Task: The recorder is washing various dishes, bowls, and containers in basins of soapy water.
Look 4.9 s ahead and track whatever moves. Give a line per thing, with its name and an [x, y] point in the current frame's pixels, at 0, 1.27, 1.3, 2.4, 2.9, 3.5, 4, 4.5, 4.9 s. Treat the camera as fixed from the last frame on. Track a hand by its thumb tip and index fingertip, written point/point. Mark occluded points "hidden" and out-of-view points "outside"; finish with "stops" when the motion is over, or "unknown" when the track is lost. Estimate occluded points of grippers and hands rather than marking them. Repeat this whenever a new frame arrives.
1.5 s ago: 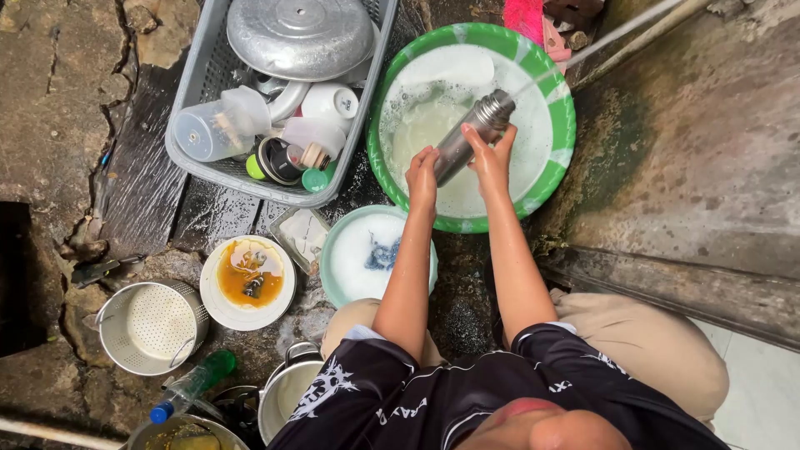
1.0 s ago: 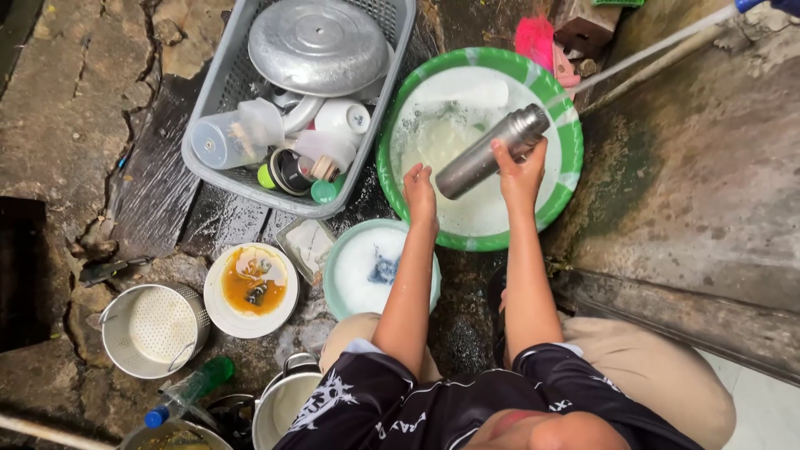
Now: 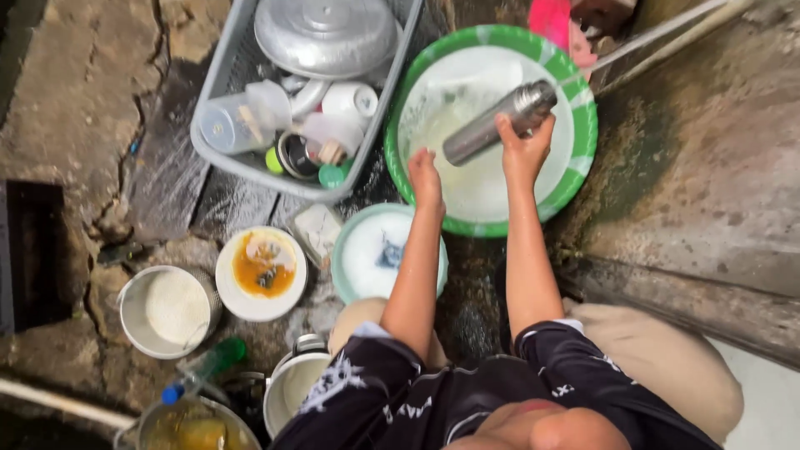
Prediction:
stainless steel thermos: [499, 124] [480, 156] [483, 156] [505, 129] [512, 131] [499, 138] [494, 133] [453, 151] [435, 161]
left hand: [430, 154]/[425, 150] [468, 159]/[462, 164] [469, 160]/[461, 161] [458, 168]/[445, 155] [447, 171]/[427, 163] [442, 173]/[422, 166] [435, 160]/[415, 157] [402, 145]/[379, 138] [377, 158]/[360, 150]
right hand: [501, 124]/[529, 115] [469, 147]/[502, 134] [468, 149]/[503, 133] [484, 132]/[534, 97] [491, 132]/[535, 95] [482, 131]/[536, 94] [484, 139]/[519, 107] [520, 130]/[499, 126] [477, 143]/[471, 147]

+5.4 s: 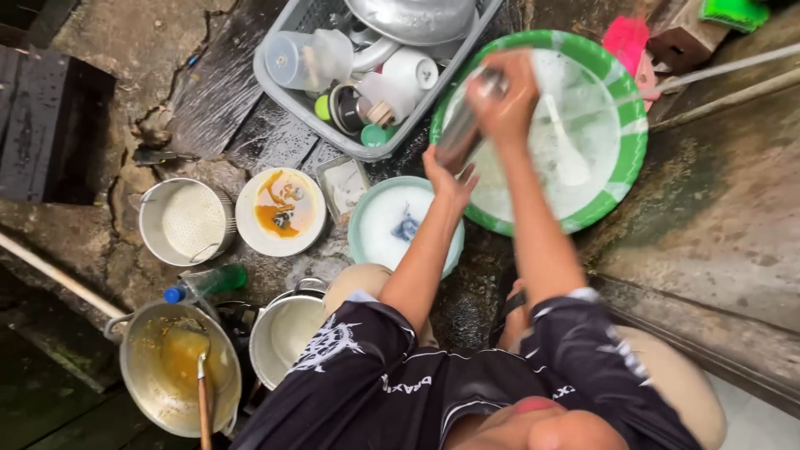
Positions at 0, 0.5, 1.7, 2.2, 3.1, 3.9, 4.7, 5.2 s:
stainless steel thermos: [465, 122] [482, 121] [567, 137] [507, 110] [397, 61] stops
small white bowl: hidden hidden hidden hidden [511, 134] [529, 100] [480, 41] outside
left hand: [432, 145]/[450, 148] [393, 132]/[390, 124] [607, 128]/[617, 112] [390, 49]/[379, 29] [488, 157]/[475, 148] [498, 118]/[490, 96] unknown
right hand: [475, 76]/[491, 62] [518, 64]/[522, 62] [560, 153]/[537, 146] [556, 132]/[552, 129] [533, 149]/[547, 138] [511, 123]/[499, 117] [510, 191]/[512, 189] [514, 186]/[519, 184]

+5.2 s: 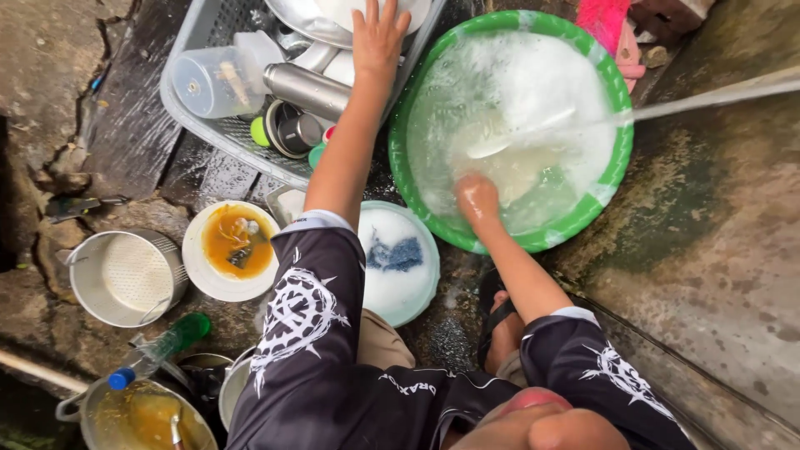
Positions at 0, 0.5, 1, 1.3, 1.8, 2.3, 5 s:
white rice paddle: [506, 140] hidden hidden hidden hidden [466, 124] [325, 160]
small white bowl: [369, 10] [397, 0] hidden hidden hidden hidden hidden
large white bowl: [512, 162] [437, 121] [416, 47] [320, 36] [369, 35] [381, 68] [381, 68]
left hand: [395, 30]/[402, 17] [412, 95]/[420, 95] [353, 16]/[372, 24] [259, 19]/[274, 11] [323, 27]/[306, 14] [469, 101]/[460, 94] [291, 232]/[287, 232]
right hand: [464, 190]/[469, 187] [447, 132]/[454, 130] [470, 137]/[482, 114] [462, 180]/[463, 160] [453, 188]/[460, 164] [485, 113]/[485, 104] [544, 89]/[608, 105]

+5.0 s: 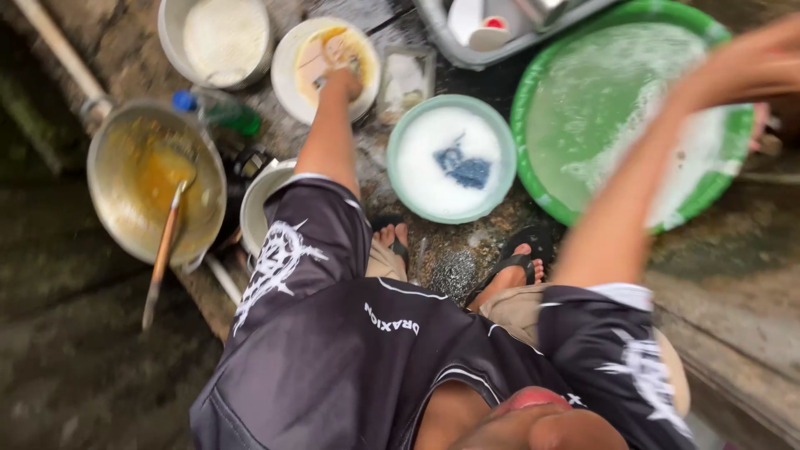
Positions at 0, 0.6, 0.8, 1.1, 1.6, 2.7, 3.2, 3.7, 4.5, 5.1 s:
gray plastic dish basket: [506, 22] [506, 22] [506, 22] [506, 22] [506, 22] [506, 22] outside outside outside outside
large green basin: [632, 116] [632, 116] [632, 116] [632, 116] [632, 116] [640, 140] [617, 90] stops
left hand: [364, 73]/[358, 73] [290, 105]/[284, 97] [298, 111]/[299, 112] [359, 110]/[350, 115] [373, 104]/[361, 101] [427, 39]/[412, 37] outside/[417, 5] outside outside outside
right hand: [740, 27]/[796, 78] [335, 144]/[356, 131] [335, 157]/[361, 133] [347, 162]/[366, 150] [357, 249]/[356, 227] [590, 227]/[623, 256] [532, 79]/[563, 64] outside [459, 1]/outside outside

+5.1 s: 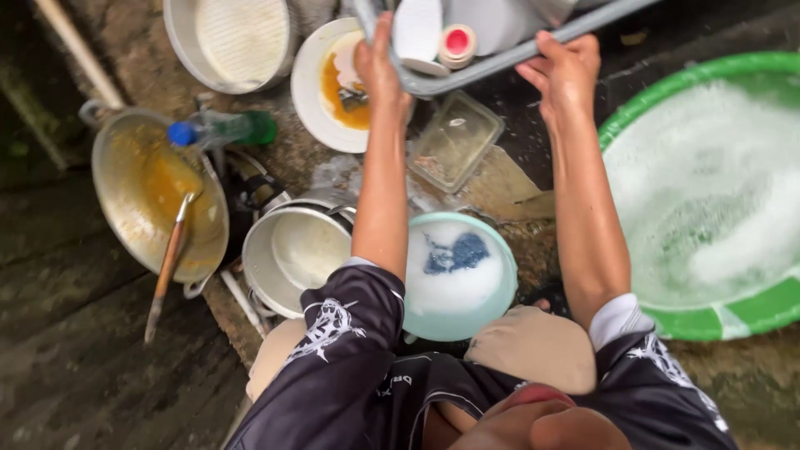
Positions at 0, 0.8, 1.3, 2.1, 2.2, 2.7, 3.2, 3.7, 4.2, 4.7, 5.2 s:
gray plastic dish basket: [488, 35] [377, 6] outside hidden hidden hidden hidden hidden hidden hidden hidden
large green basin: [712, 198] [712, 198] [731, 205] [688, 198] [674, 190] [659, 158] [645, 154] stops
small teal basin: [450, 275] [450, 275] [450, 275] [450, 275] [450, 275] [450, 275] [450, 275] [450, 275] [448, 249] [475, 203] [493, 152]
clear rectangular plastic container: [455, 140] [455, 140] [455, 140] [455, 140] [455, 140] [455, 140] [480, 140] [501, 140] [597, 186] [631, 208] [538, 158]
left hand: [384, 18]/[388, 18] outside [588, 174]/[573, 172] [557, 130]/[542, 132] [547, 114]/[534, 117] unknown
right hand: [543, 33]/[557, 38] [626, 121]/[629, 116] [749, 288]/[790, 312] [724, 268]/[763, 274] [741, 239]/[787, 244] outside [732, 202]/[713, 185] [499, 165]/[510, 158] [569, 213]/[567, 200] [592, 212]/[583, 210] [542, 185]/[553, 178]

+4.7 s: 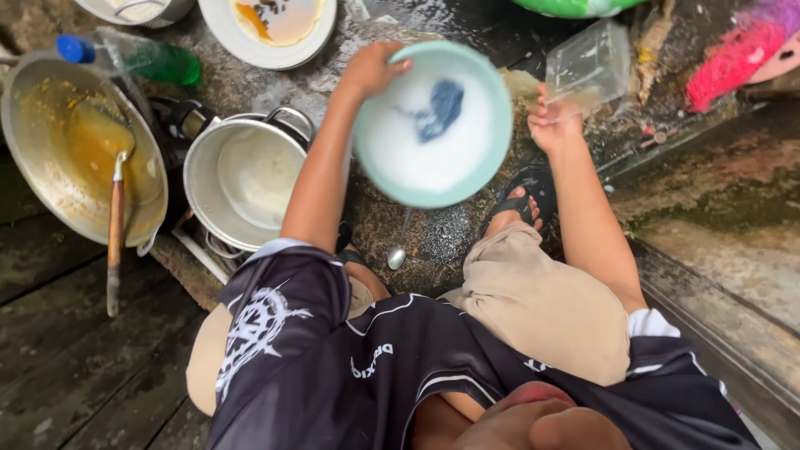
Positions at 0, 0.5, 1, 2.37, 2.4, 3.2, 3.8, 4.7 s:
small teal basin: [432, 124] [434, 73] stops
clear rectangular plastic container: [588, 67] [467, 23] hidden hidden hidden hidden hidden hidden
blue scouring sponge: [439, 110] [439, 110] hidden hidden hidden [406, 125] [404, 58] [377, 101]
left hand: [411, 64]/[405, 57] [393, 3]/outside [398, 96]/[398, 70] [376, 94]/[379, 102] [374, 94]/[378, 101] [355, 94]/[368, 112] [347, 90]/[366, 101] [373, 90]/[362, 73]
right hand: [550, 87]/[539, 87] [480, 53]/[490, 43] [449, 124]/[435, 113] [423, 136]/[424, 131] [419, 131]/[421, 126] [421, 131]/[420, 125] [414, 101]/[423, 97] [371, 46]/[356, 81]

